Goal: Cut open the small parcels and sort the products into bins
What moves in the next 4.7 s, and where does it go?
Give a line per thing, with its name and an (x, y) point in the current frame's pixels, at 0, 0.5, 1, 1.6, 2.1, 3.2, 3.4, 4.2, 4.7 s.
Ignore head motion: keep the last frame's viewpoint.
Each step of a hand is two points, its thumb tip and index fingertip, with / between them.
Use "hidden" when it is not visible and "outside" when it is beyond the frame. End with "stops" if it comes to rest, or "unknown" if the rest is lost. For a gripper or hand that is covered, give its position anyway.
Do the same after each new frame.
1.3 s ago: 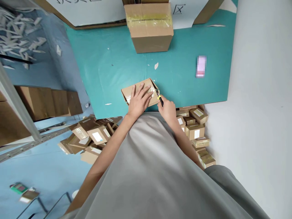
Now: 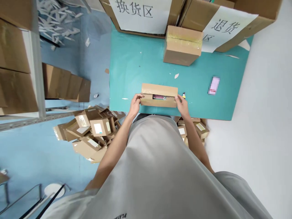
green and pink product box: (159, 97) (159, 97) (159, 97) (159, 97) (159, 97) (162, 96) (164, 96) (174, 84) (203, 10)
clear plastic wrap: hidden (165, 97) (165, 97) (165, 97) (163, 97) (151, 65) stops
left hand: (140, 97)/(144, 97) (151, 110)/(153, 100) (152, 112)/(154, 101) (153, 106)/(153, 93) (153, 100)/(156, 100) (154, 94)/(157, 90) (155, 98)/(158, 93) (154, 83)/(166, 69) (187, 37)/(185, 22)
right hand: (176, 96)/(173, 95) (174, 93)/(182, 83) (177, 95)/(184, 85) (177, 101)/(174, 95) (170, 101)/(167, 102) (169, 94)/(167, 93) (172, 98)/(169, 95) (177, 96)/(180, 82) (197, 38)/(189, 40)

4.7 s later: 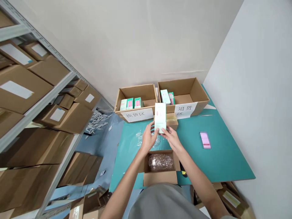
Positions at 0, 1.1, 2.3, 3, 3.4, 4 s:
small cardboard parcel with bubble lining: (160, 167) (160, 167) (158, 165) (155, 169) (154, 168) (158, 168)
green and pink product box: (160, 118) (173, 97) stops
clear plastic wrap: (145, 138) (145, 138) (145, 138) (149, 138) (147, 139) (156, 163)
left hand: (158, 128)/(156, 121) (172, 116)/(174, 114) (144, 161)/(144, 162) (152, 145)/(151, 136) (144, 144)/(145, 143) (154, 169)/(156, 167)
right hand: (162, 128)/(162, 126) (175, 101)/(173, 100) (170, 157)/(174, 164) (176, 169)/(179, 169) (175, 171)/(178, 172) (164, 171)/(161, 165)

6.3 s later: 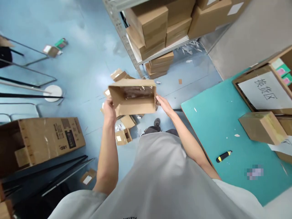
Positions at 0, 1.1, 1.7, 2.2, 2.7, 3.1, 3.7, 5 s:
small cardboard parcel with bubble lining: (133, 97) (142, 78) hidden hidden hidden hidden hidden hidden
left hand: (111, 98)/(117, 96) (169, 113)/(169, 111) (228, 155)/(224, 151) (218, 166)/(216, 162) (211, 182)/(208, 179) (197, 198)/(194, 194) outside/(164, 213) (139, 201)/(141, 198)
right hand: (155, 95)/(152, 93) (199, 134)/(195, 133) (218, 157)/(218, 154) (201, 166)/(200, 164) (194, 176)/(194, 173) (176, 189)/(175, 186) outside/(155, 216) (122, 208)/(124, 209)

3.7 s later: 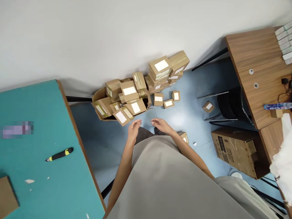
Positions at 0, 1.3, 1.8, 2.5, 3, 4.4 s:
medium labelled cardboard parcel: (158, 99) (158, 99) (158, 99) (158, 98) (166, 98) outside
narrow labelled cardboard parcel: (168, 103) (168, 103) (168, 103) (170, 105) (181, 105) hidden
left hand: (141, 122)/(141, 121) (166, 102)/(165, 102) (164, 104)/(156, 100) (162, 106)/(154, 102) (165, 102)/(161, 105) outside
right hand: (150, 123)/(149, 122) (181, 102)/(179, 98) (168, 103)/(167, 98) (167, 108)/(167, 102) (183, 103)/(181, 102) unknown

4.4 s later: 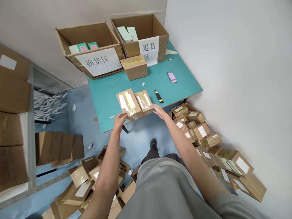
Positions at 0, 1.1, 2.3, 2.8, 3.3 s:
medium labelled cardboard parcel: (129, 105) (205, 149) stops
small square labelled cardboard parcel: (201, 178) (201, 178) (201, 178) (200, 183) (219, 187)
left hand: (128, 114)/(127, 113) (218, 176)/(215, 174) (204, 182)/(203, 181) (199, 181)/(197, 180) (218, 182)/(215, 178)

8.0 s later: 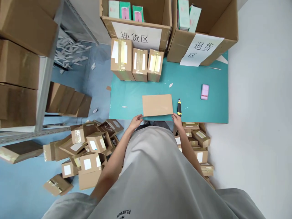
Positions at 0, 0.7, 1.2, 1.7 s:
long taped cardboard parcel: (157, 105) (152, 105) (152, 111) (151, 106)
left hand: (144, 118)/(144, 113) (136, 109)/(136, 105) (137, 116)/(137, 113) (137, 113)/(137, 110)
right hand: (173, 113)/(170, 112) (168, 106)/(166, 104) (166, 113)/(165, 110) unknown

